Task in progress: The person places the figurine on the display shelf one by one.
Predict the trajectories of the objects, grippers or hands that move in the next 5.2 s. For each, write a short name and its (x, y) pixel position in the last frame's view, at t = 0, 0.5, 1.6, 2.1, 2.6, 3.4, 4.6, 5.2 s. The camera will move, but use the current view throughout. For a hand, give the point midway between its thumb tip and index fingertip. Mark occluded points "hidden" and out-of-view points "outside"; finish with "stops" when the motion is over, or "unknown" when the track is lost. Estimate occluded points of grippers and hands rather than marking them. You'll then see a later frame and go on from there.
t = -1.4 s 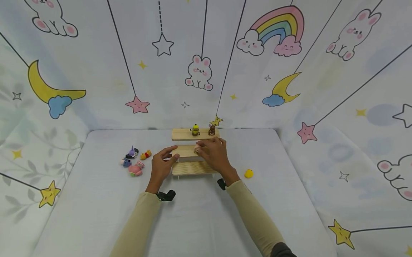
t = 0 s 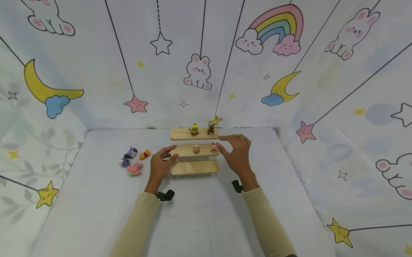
round yellow figurine: (248, 173) (248, 173) (248, 173) (248, 172) (246, 173) (243, 175) (229, 163) (215, 164)
right hand: (219, 142) (240, 144) (253, 166) (252, 173) (250, 174) (246, 173) (230, 164) (217, 165)

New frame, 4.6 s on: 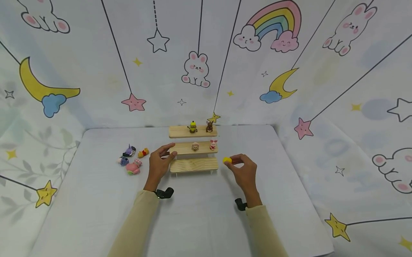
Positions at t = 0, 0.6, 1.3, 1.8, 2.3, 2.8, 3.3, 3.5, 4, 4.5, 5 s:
round yellow figurine: (227, 161) (214, 162) stops
left hand: (176, 147) (176, 147) (176, 147) (176, 147) (175, 148) (177, 148) (170, 150) (164, 152) (145, 158) (135, 167) (135, 167)
right hand: (229, 161) (216, 162) (212, 165) (214, 161) (218, 149) stops

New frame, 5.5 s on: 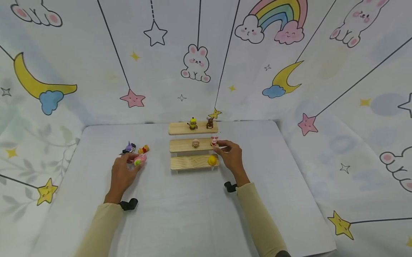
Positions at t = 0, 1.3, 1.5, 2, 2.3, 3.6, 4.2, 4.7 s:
pink figurine with green and white hat: (140, 160) (148, 151) (149, 147) (154, 134) (160, 128) (176, 124) stops
left hand: (139, 161) (148, 151) (149, 146) (155, 132) (161, 127) (176, 122) (169, 122) (138, 123)

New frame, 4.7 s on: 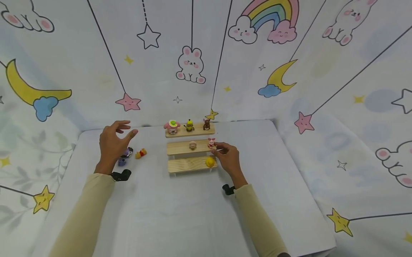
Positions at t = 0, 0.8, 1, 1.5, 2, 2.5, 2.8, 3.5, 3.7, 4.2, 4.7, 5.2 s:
purple and black figurine: (127, 153) (127, 153) (127, 153) (127, 150) (131, 144) (142, 142) (152, 144) (171, 146) (174, 146) stops
left hand: (134, 126) (125, 145) (126, 149) (128, 150) (132, 144) (144, 142) (153, 144) (171, 146) (173, 147) (176, 149) (173, 148) (150, 146)

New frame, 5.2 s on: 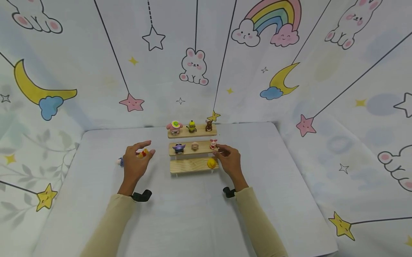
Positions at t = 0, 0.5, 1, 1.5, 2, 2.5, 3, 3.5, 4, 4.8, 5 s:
Winnie the Pooh figurine: (143, 153) (144, 153) (145, 152) (147, 155) (146, 158) (144, 160) (145, 158) (149, 155) (162, 157) (189, 161) (193, 161)
left hand: (152, 146) (145, 148) (145, 149) (147, 151) (145, 156) (144, 161) (144, 158) (150, 154) (163, 154) (191, 159) (195, 159)

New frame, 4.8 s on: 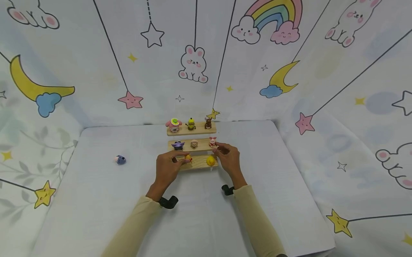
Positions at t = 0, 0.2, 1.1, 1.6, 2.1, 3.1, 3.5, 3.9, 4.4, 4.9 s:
small blue figurine: (120, 160) (120, 160) (120, 160) (120, 160) (120, 160) (120, 160) (125, 159) (125, 158) (140, 155) (160, 158)
left hand: (190, 157) (195, 157) (198, 157) (188, 156) (159, 152) (115, 154) (123, 154) (126, 155) (142, 154) (163, 157)

